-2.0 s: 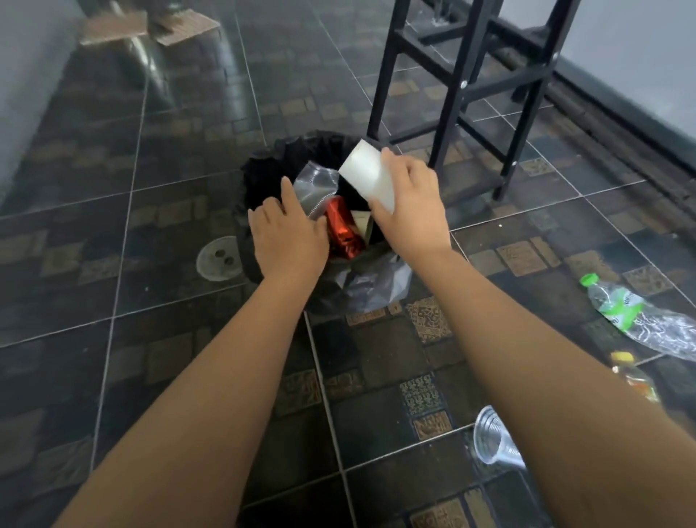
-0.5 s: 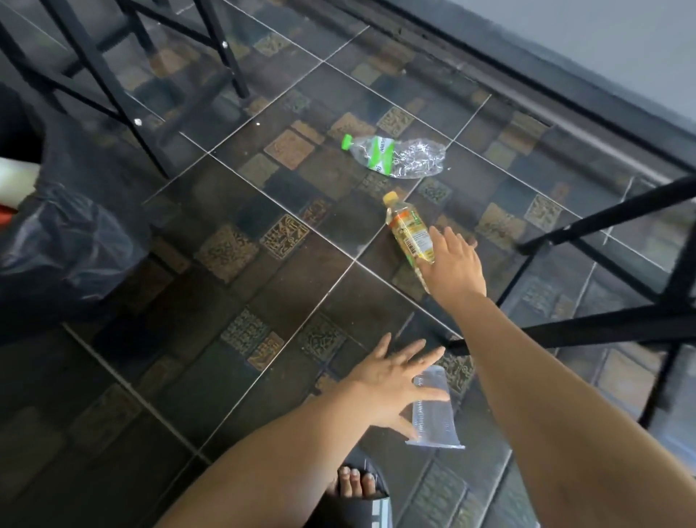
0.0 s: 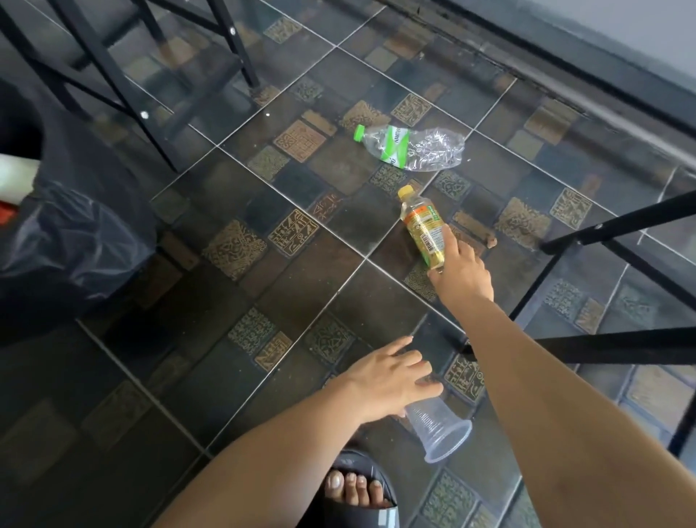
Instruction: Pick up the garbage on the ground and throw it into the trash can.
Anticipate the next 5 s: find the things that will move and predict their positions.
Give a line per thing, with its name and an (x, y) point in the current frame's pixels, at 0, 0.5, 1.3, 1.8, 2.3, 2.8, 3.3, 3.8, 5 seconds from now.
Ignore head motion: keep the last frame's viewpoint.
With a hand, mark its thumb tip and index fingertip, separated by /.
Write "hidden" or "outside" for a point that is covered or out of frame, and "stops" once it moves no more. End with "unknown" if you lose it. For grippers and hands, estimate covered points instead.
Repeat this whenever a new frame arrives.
trash can with black liner: (60, 212) (60, 212) (60, 212) (60, 212) (78, 206) (240, 136) (234, 98) (218, 86) (218, 86)
clear plastic cup: (437, 426) (310, 246) outside (165, 101) stops
yellow-capped drink bottle: (425, 229) (386, 195) outside (233, 81) stops
green-capped clear water bottle: (413, 147) (413, 147) (413, 147) (413, 147) (413, 147) (413, 147) (413, 147) (413, 147) (410, 169)
left hand: (398, 409)/(430, 380) (310, 271)/(283, 236) outside outside outside (93, 110)/(66, 96) (140, 80)/(97, 49) (331, 92)/(300, 55) (332, 91)/(294, 55)
right hand: (433, 270)/(450, 226) (396, 236)/(408, 190) outside outside/(6, 79) (118, 148)/(114, 85) (319, 93)/(330, 35) (326, 54)/(338, 10) (377, 146)/(406, 120) (388, 190)/(404, 161)

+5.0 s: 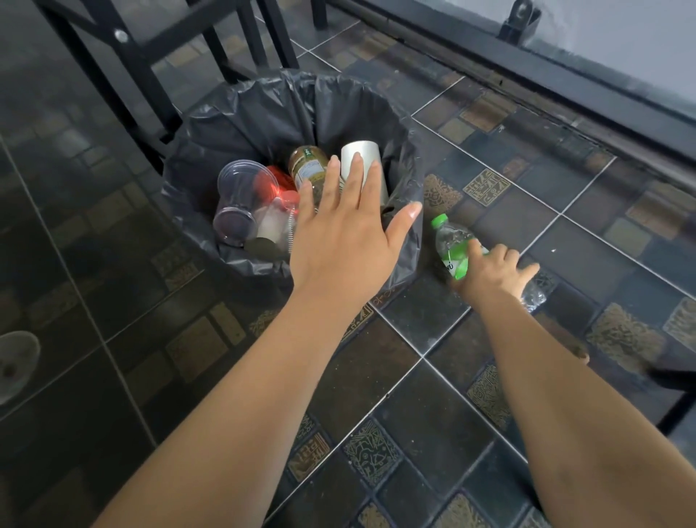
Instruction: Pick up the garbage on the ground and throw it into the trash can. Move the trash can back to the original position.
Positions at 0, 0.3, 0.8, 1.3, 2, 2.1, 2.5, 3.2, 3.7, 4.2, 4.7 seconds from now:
trash can with black liner: (291, 183) (291, 183) (291, 183) (291, 183) (291, 183) (290, 200) (285, 212) hidden hidden hidden hidden
green-capped clear water bottle: (484, 265) (495, 202) (298, 143) (228, 187) stops
left hand: (411, 207)/(371, 160) (412, 202)/(373, 154) (215, 198)/(183, 164) (214, 194)/(182, 174) (197, 171)/(190, 158) (197, 166)/(195, 152) (193, 188)/(189, 158) unknown
right hand: (454, 279)/(474, 248) (455, 226)/(492, 197) (282, 152)/(325, 113) (335, 94)/(349, 115) (380, 149)/(390, 113) (374, 149)/(392, 114) (399, 181)/(407, 136) unknown

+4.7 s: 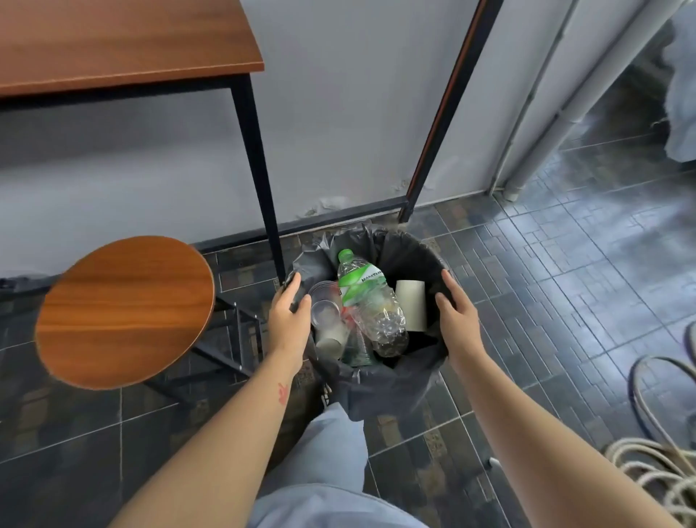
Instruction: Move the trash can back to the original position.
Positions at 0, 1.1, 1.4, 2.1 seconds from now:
trash can with black liner: (372, 316) (356, 222) (337, 240) (333, 241)
left hand: (306, 294)/(299, 270) (324, 227)/(316, 221) (310, 245)/(304, 242) (311, 242)/(302, 246)
right hand: (437, 296)/(439, 271) (381, 200)/(375, 194) (359, 220)/(353, 214) (351, 224)/(348, 217)

